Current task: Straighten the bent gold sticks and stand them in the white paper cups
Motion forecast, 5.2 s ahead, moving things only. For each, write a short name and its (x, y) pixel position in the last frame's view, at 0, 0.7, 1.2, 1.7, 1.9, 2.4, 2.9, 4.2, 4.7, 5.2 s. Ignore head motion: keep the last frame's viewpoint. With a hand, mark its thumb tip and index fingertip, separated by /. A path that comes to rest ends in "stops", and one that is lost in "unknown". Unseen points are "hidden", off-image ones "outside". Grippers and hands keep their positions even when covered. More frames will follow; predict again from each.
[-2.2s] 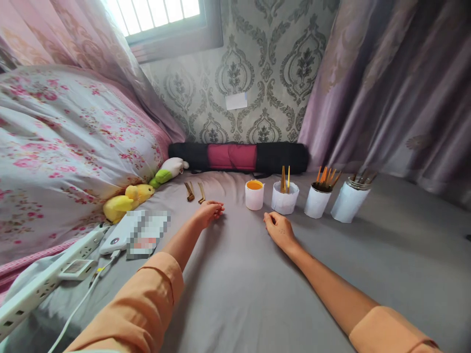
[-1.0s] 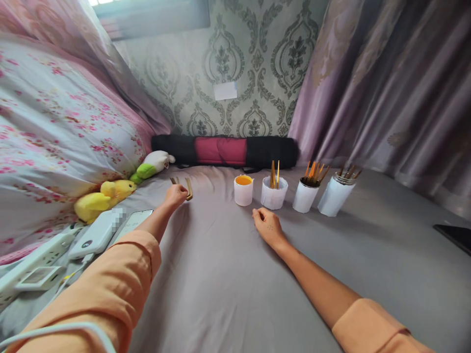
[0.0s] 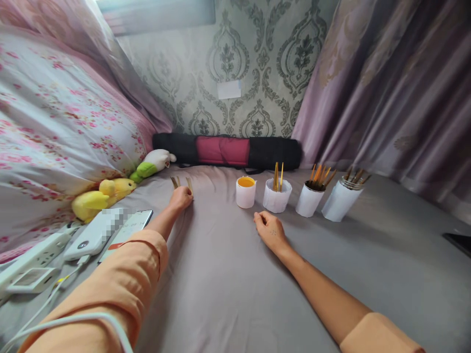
thin gold stick: hidden hidden hidden hidden hidden hidden hidden (208, 199) (217, 205) (220, 203)

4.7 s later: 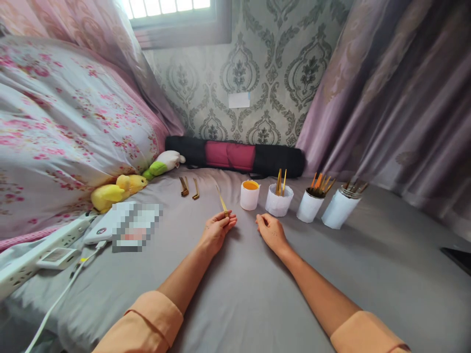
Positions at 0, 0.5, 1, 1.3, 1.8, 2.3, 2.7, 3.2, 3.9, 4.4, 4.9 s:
thin gold stick: (223, 204) (226, 202) (231, 195) (236, 195) (246, 196) (258, 201) (257, 215) stops
left hand: (231, 218)/(232, 212) (233, 224)/(235, 216) (236, 222)/(238, 217) (237, 224)/(241, 217) (240, 228)/(246, 221) (243, 231)/(251, 226) (245, 233)/(254, 229) (249, 237)/(252, 232) (250, 241)/(252, 234) stops
right hand: (258, 216)/(256, 224) (258, 217)/(255, 223) (257, 217)/(255, 223) (257, 217)/(255, 223) (258, 217)/(255, 222) (259, 212)/(254, 217) (257, 211)/(254, 216) (258, 213)/(254, 217) (259, 214)/(256, 219) (261, 206)/(258, 211) (269, 191)/(268, 195)

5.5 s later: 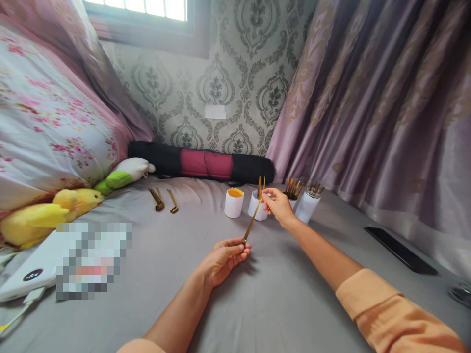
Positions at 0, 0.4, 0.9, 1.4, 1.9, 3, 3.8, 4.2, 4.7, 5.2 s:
thin gold stick: (252, 219) (266, 206) (283, 181) (272, 187) (268, 191) stops
left hand: (245, 248)/(244, 241) (239, 239)/(241, 238) stops
right hand: (261, 194)/(262, 193) (281, 181)/(282, 182) (300, 158)/(302, 157) (280, 167)/(279, 168) (271, 177)/(270, 177) (268, 178)/(265, 177) (265, 178)/(263, 176) (271, 176)/(268, 174) (276, 181)/(273, 179) (256, 211)/(252, 214)

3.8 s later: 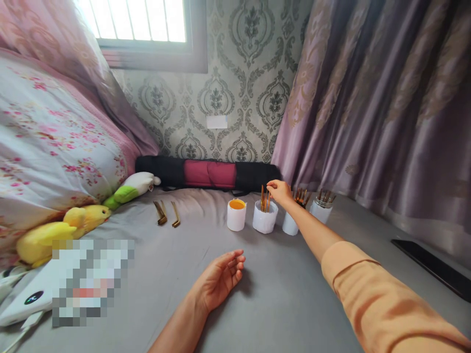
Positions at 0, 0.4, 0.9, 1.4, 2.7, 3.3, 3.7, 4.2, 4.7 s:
left hand: (236, 254)/(241, 252) (237, 254)/(241, 252) (237, 255)/(241, 252) (238, 255)/(242, 252) (190, 225)/(189, 225) (178, 222)/(179, 223) stops
right hand: (268, 187)/(266, 185) (274, 185)/(271, 183) (279, 191)/(276, 189) (258, 225)/(254, 228) (244, 234)/(239, 242) stops

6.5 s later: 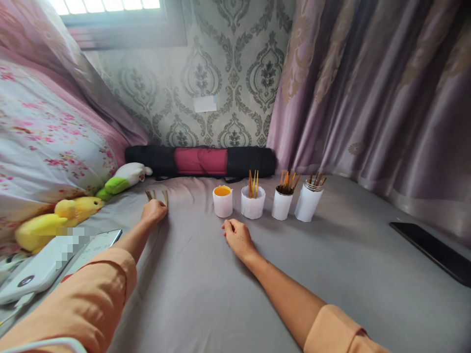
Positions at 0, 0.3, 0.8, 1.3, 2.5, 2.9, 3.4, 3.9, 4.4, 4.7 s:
thin gold stick: hidden hidden hidden (174, 201) (194, 221) (198, 221) (208, 215) (217, 218) (219, 220) (218, 225)
left hand: (167, 208)/(166, 209) (167, 208)/(167, 209) (171, 204)/(171, 204) (179, 208)/(180, 204) (203, 235)/(205, 227) (209, 239)/(212, 232) (214, 246)/(221, 237) (216, 252)/(225, 241) (219, 255)/(228, 244) (222, 253)/(228, 248)
right hand: (226, 221)/(222, 229) (226, 221)/(222, 229) (226, 220)/(222, 229) (226, 221)/(223, 229) (225, 222)/(222, 229) (221, 224)/(219, 230) (216, 224)/(215, 228) (220, 216)/(218, 225) (215, 223)/(217, 226) (215, 223)/(217, 227)

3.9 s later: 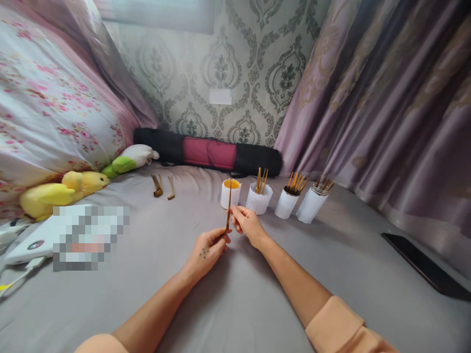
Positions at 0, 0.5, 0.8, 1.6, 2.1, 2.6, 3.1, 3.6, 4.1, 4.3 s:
right hand: (233, 206)/(229, 215) (228, 212)/(228, 216) (228, 213)/(228, 217) (228, 214)/(228, 217) (231, 213)/(228, 215) (232, 212)/(229, 214) (233, 212)/(230, 214) (238, 200)/(236, 204) (244, 187)/(243, 191) (247, 185)/(246, 189)

